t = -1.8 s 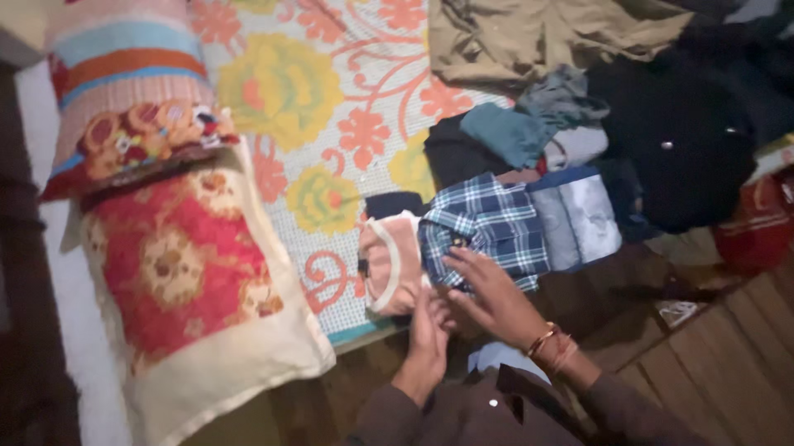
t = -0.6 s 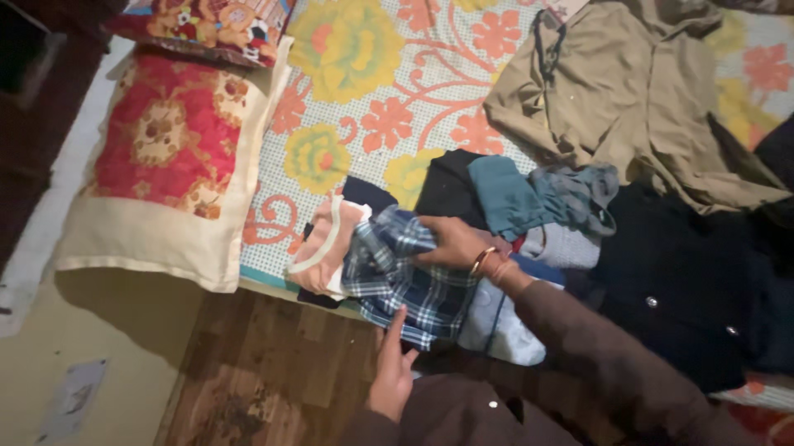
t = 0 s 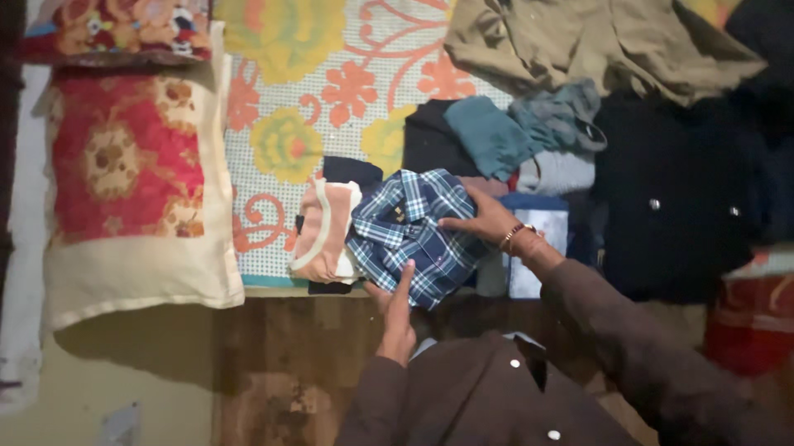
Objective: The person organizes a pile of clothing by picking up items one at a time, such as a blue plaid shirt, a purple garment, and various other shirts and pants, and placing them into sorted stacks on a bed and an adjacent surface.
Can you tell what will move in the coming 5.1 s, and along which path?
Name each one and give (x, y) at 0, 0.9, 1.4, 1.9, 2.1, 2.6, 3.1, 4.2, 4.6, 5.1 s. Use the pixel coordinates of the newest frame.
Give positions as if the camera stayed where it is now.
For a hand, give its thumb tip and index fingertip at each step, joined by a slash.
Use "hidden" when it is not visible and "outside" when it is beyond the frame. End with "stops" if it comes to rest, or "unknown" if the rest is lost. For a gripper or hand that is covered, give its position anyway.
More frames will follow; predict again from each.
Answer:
blue plaid shirt: (416, 235) (769, 249) outside outside outside outside outside outside outside outside
left hand: (410, 265)/(370, 273) (734, 257)/(674, 206) outside outside outside outside outside outside outside outside
right hand: (444, 226)/(454, 189) outside/(782, 216) outside outside outside outside outside outside outside outside

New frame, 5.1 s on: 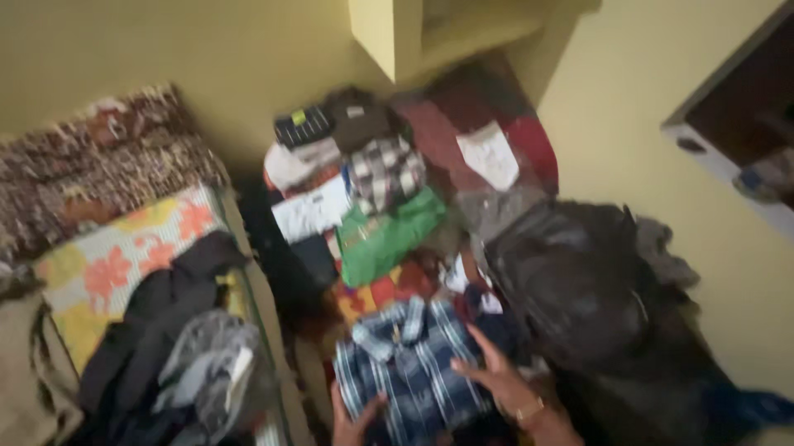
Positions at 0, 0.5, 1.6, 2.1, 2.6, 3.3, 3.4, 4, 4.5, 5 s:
blue plaid shirt: (412, 369) (411, 334) (377, 192) (370, 182) (377, 191) stops
left hand: (380, 392)/(350, 367) (382, 348)/(356, 331) (373, 183)/(362, 171) (367, 179)/(359, 168) (359, 214)/(344, 195) (358, 343)/(337, 322) (354, 357)/(332, 336) outside outside outside
right hand: (458, 367)/(466, 328) (451, 316)/(457, 286) (376, 187)/(369, 167) (375, 179)/(371, 159) (370, 215)/(366, 184) (364, 331)/(360, 290) (360, 344)/(355, 303) outside outside outside

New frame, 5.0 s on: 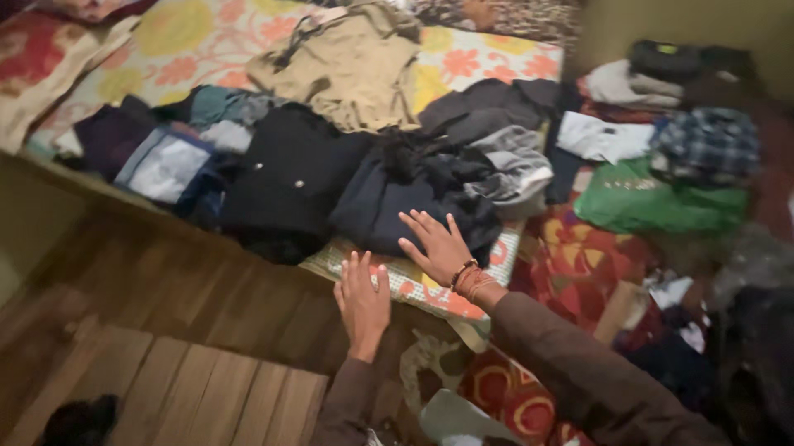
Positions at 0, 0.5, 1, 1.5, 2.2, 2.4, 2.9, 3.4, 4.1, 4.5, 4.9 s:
folded purple garment: (114, 136) (114, 136) (114, 136) (114, 136) (114, 136) (114, 136) (114, 136) (114, 136) (129, 123) (123, 116) (103, 109)
left hand: (382, 269)/(364, 252) (352, 245)/(333, 235) (309, 211)/(292, 204) (231, 172)/(216, 165) (208, 163)/(194, 160) (209, 160)/(194, 158) (171, 153)/(159, 153) (105, 125)/(101, 124) (97, 119)/(87, 143) (92, 112)/(102, 135) (48, 90)/(75, 108)
right hand: (403, 246)/(404, 214) (365, 223)/(358, 194) (311, 196)/(303, 171) (234, 160)/(224, 138) (264, 178)/(260, 161) (241, 156)/(247, 147) (172, 131)/(175, 121) (118, 107)/(129, 98) (144, 115)/(171, 102) (117, 97)/(149, 106) (101, 96)/(151, 108)

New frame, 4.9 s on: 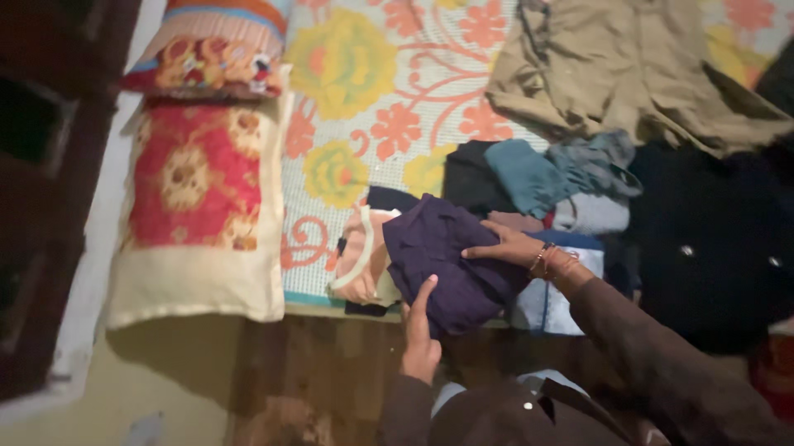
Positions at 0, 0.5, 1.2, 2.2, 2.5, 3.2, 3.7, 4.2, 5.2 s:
folded purple garment: (454, 263) (498, 272) (668, 334) outside outside outside outside outside outside
left hand: (432, 282)/(416, 275) (478, 279)/(459, 261) (682, 347)/(638, 294) outside outside outside outside outside outside
right hand: (468, 255)/(479, 230) (525, 264)/(522, 242) (712, 343)/(696, 317) outside outside outside outside outside outside

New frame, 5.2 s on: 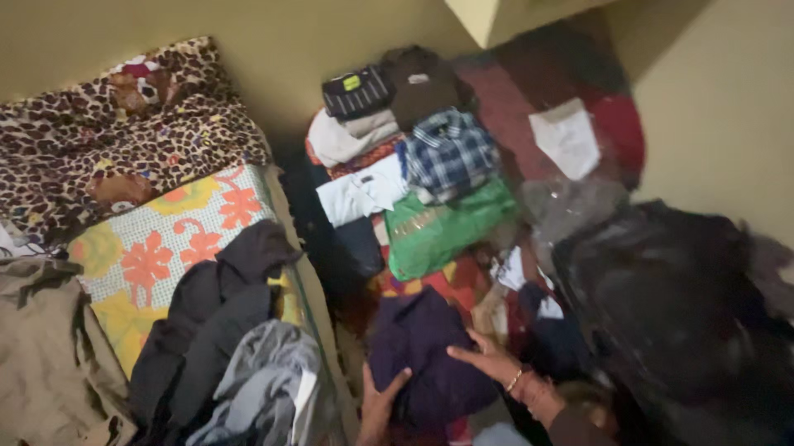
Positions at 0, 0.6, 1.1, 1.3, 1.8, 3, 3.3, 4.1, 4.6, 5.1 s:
folded purple garment: (428, 357) (406, 281) (379, 244) stops
left hand: (407, 371)/(377, 355) (393, 278)/(370, 280) (385, 266)/(359, 259) (391, 273)/(369, 266) (379, 289)/(355, 274) outside outside outside outside outside
right hand: (455, 348)/(462, 330) (424, 271)/(434, 269) (414, 263)/(416, 243) (412, 265)/(413, 246) (386, 286)/(390, 252) outside outside outside outside outside

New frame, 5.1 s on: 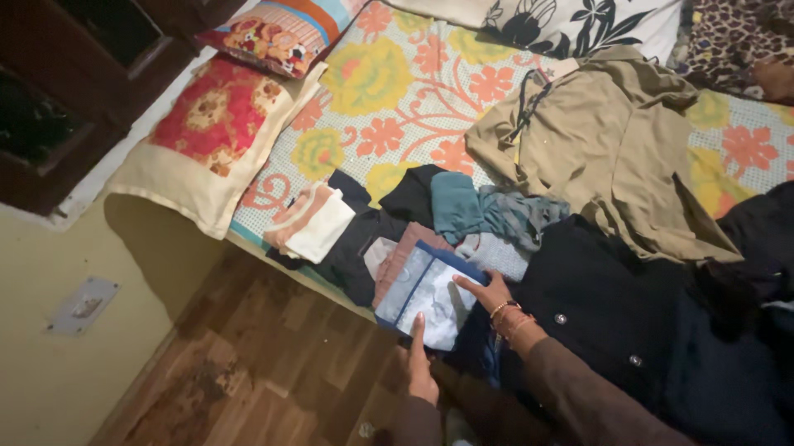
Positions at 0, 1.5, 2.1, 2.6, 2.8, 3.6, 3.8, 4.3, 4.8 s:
folded light blue and navy garment: (431, 297) (459, 303) (446, 297) (436, 293) (468, 282) outside outside outside outside
left hand: (421, 320)/(421, 326) (452, 340)/(426, 323) (452, 334)/(405, 343) (420, 333)/(420, 303) (439, 305)/(446, 297) outside outside outside outside
right hand: (457, 279)/(486, 270) (497, 302)/(487, 276) (476, 308)/(487, 258) (473, 283)/(464, 281) (511, 292)/(501, 274) outside outside outside outside

